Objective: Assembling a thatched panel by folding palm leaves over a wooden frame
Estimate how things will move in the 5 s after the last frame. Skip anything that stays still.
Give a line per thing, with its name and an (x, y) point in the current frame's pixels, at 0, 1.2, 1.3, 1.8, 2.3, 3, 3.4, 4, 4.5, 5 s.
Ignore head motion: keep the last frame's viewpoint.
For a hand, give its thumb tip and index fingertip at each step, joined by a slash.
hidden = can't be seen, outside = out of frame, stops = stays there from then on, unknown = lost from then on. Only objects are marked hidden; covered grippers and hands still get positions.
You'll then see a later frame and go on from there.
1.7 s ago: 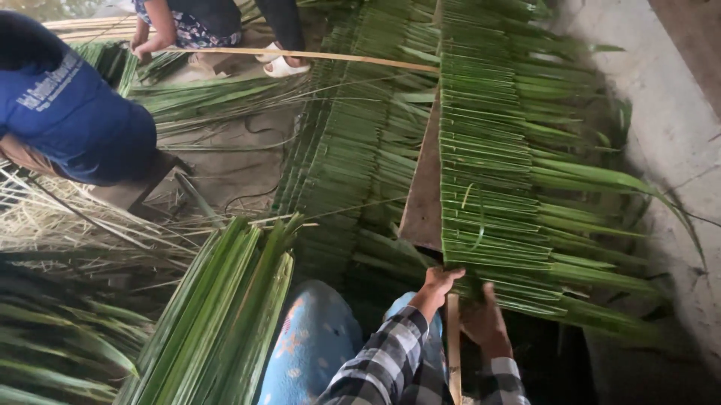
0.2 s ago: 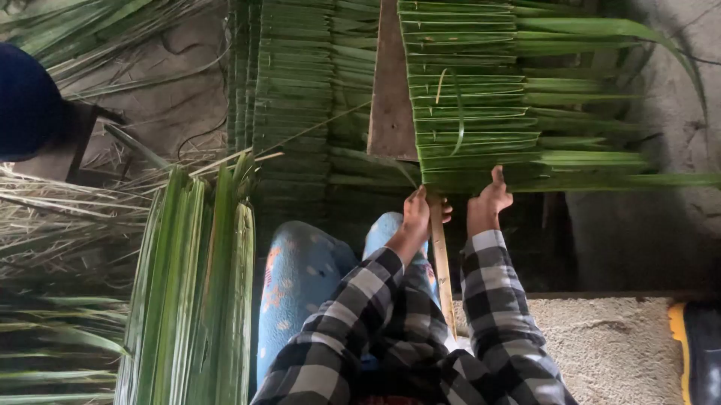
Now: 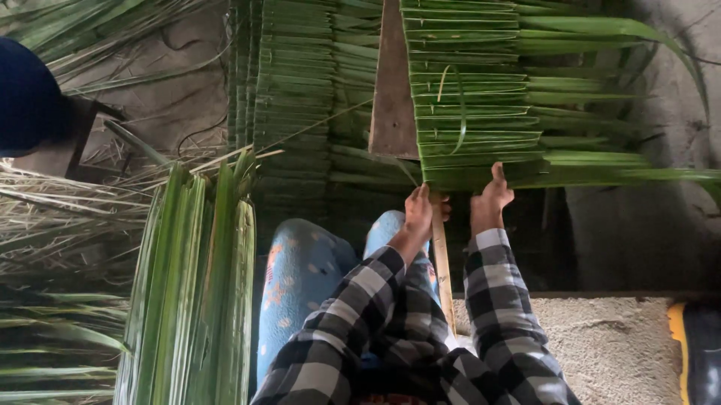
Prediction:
thatched palm panel on a wooden stick: (467, 68) (465, 65) (465, 67) (464, 71) (466, 70) (458, 63) (458, 58) (451, 61) (458, 57) (458, 58)
thin stitching strip: (462, 97) (462, 97) (462, 97) (457, 139) (468, 129) (468, 147) (458, 178) (474, 120) (468, 124) (467, 122)
long green palm leaf: (496, 177) (507, 190) (505, 191) (504, 215) (510, 191) (509, 185) (504, 182) (502, 183) (512, 177) (511, 176)
left hand: (424, 183)/(434, 188) (421, 163)/(418, 172) (418, 142)/(413, 139) (440, 136)/(435, 135) (438, 133)/(436, 136) (442, 159)/(434, 153) (442, 159)/(434, 158) (411, 158)/(409, 162) (427, 210)/(429, 208) (428, 175)/(428, 170)
right hand: (501, 150)/(510, 179) (427, 190)/(442, 169) (429, 188)/(440, 173) (450, 202)/(442, 209) (445, 205)/(450, 171) (435, 168)/(446, 165) (426, 173)/(437, 156) (434, 176)/(448, 162) (448, 145)/(461, 162) (443, 160)/(455, 153)

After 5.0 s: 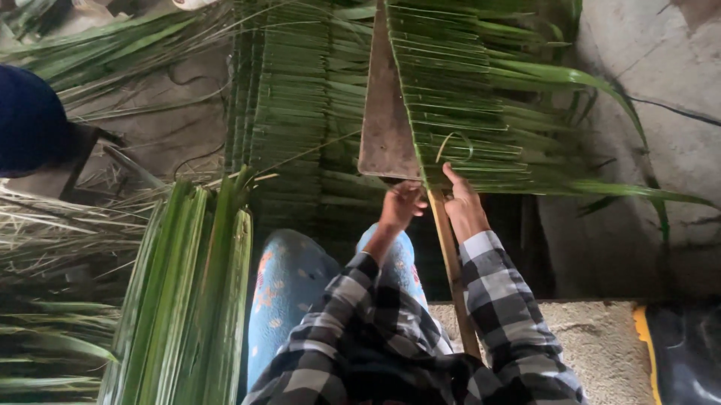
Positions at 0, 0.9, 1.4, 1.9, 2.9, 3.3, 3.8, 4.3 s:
thin stitching strip: (458, 134) (458, 142) (457, 142) (447, 171) (425, 206) (434, 291) (433, 293) (503, 170)
long green palm leaf: (498, 187) (496, 187) (492, 188) (487, 203) (482, 193) (484, 208) (488, 205) (502, 213)
left hand: (422, 187)/(421, 183) (433, 195)/(430, 199) (432, 197)/(431, 199) (426, 200)/(424, 193) (420, 221)/(422, 222) (481, 345)/(479, 353) (502, 363)/(493, 358) (488, 144)/(486, 131)
right hand: (435, 171)/(446, 166) (436, 160)/(448, 181) (434, 163)/(443, 182) (443, 188)/(443, 193) (435, 197)/(438, 170) (442, 190)/(445, 182) (442, 186)/(440, 189) (462, 193)/(448, 197)

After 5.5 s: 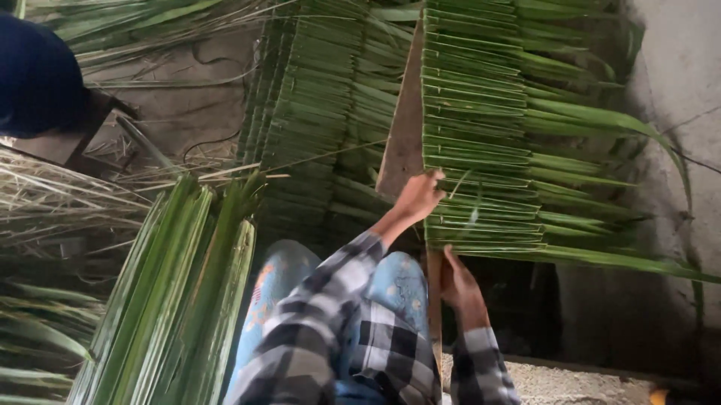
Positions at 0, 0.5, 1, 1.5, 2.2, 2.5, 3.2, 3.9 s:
thatched palm panel on a wooden stick: (475, 113) (477, 110) (479, 109) (454, 86) stops
thin stitching strip: (475, 180) (447, 158) stops
long green palm leaf: (501, 251) (505, 234) (511, 223) (505, 198) stops
long green palm leaf: hidden hidden hidden hidden (233, 291) (232, 291) (230, 286) (247, 286)
left hand: (443, 193)/(442, 180) (366, 248)/(368, 242) (356, 247)/(356, 241) (231, 305)/(222, 303) (247, 315)/(237, 313) (239, 313)/(237, 312) (208, 303)/(212, 307) (230, 311)/(233, 303)
right hand: (444, 255)/(436, 250) (443, 231)/(435, 237) (444, 215)/(442, 221) (421, 210)/(421, 202) (275, 233)/(284, 217) (280, 233)/(281, 222) (256, 251)/(263, 251) (258, 275)/(256, 256)

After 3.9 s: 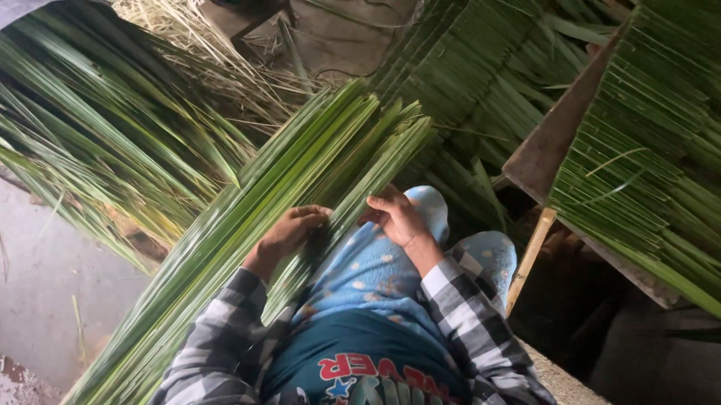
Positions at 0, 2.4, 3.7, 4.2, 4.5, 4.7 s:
long green palm leaf: (351, 205) (531, 193) (523, 239) (525, 239) (522, 236) (514, 237)
left hand: (330, 218)/(333, 213) (523, 243)/(548, 221) (513, 251)/(541, 235) (518, 248)/(536, 229) (508, 231)/(502, 228) (516, 231)/(504, 230)
right hand: (367, 200)/(368, 183) (603, 285)/(593, 275) (567, 256)/(554, 264) (541, 240)/(533, 252) (537, 234)/(531, 244) (527, 238)/(524, 247)

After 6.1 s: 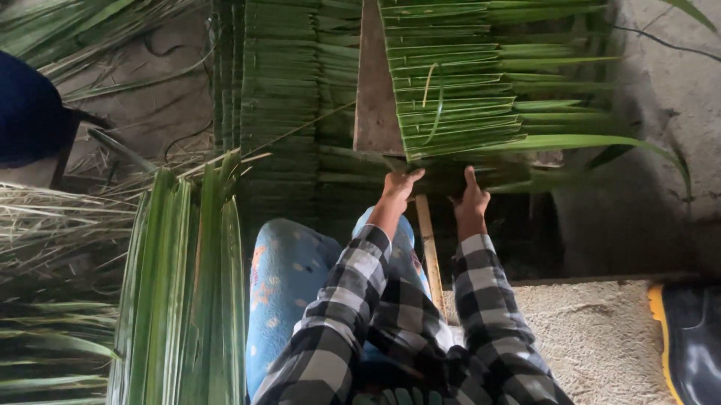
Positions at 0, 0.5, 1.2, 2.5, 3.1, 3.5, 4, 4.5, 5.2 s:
left hand: (422, 170)/(410, 172) (423, 173)/(419, 176) (411, 172)/(414, 182) (406, 170)/(417, 184) (414, 166)/(428, 182) (406, 168)/(418, 185) (405, 164)/(419, 188) (405, 166)/(423, 185) (403, 166)/(425, 190)
right hand: (467, 163)/(473, 183) (478, 177)/(484, 193) (480, 170)/(481, 190) (475, 143)/(486, 176) (468, 146)/(477, 172) (482, 145)/(487, 172) (475, 146)/(482, 171) (476, 142)/(483, 161) (469, 155)/(477, 162)

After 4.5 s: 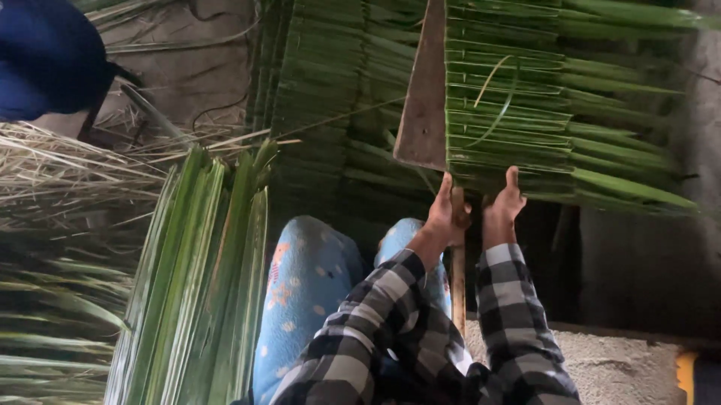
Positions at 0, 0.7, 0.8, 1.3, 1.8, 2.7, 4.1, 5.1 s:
thatched palm panel on a wooden stick: (504, 56) (507, 58) (499, 56) (490, 65) (500, 63) (521, 77) (514, 82) (511, 82)
thin stitching strip: (517, 71) (517, 71) (517, 71) (517, 71) (517, 71) (548, 110) (535, 166) (550, 120)
long green palm leaf: (498, 182) (499, 183) (493, 182) (486, 185) (507, 198) (523, 218) (521, 194) (519, 194)
left hand: (443, 172)/(459, 193) (443, 172)/(460, 200) (438, 175)/(455, 196) (444, 160)/(434, 162) (459, 167)/(451, 173) (503, 136)/(503, 134) (475, 165)/(470, 159) (460, 184)/(464, 180)
right hand: (516, 158)/(518, 178) (507, 170)/(513, 178) (491, 190)/(504, 171) (498, 174)/(500, 182) (463, 209)/(481, 182) (497, 197)/(500, 208) (482, 161)/(484, 165) (490, 164)/(494, 185)

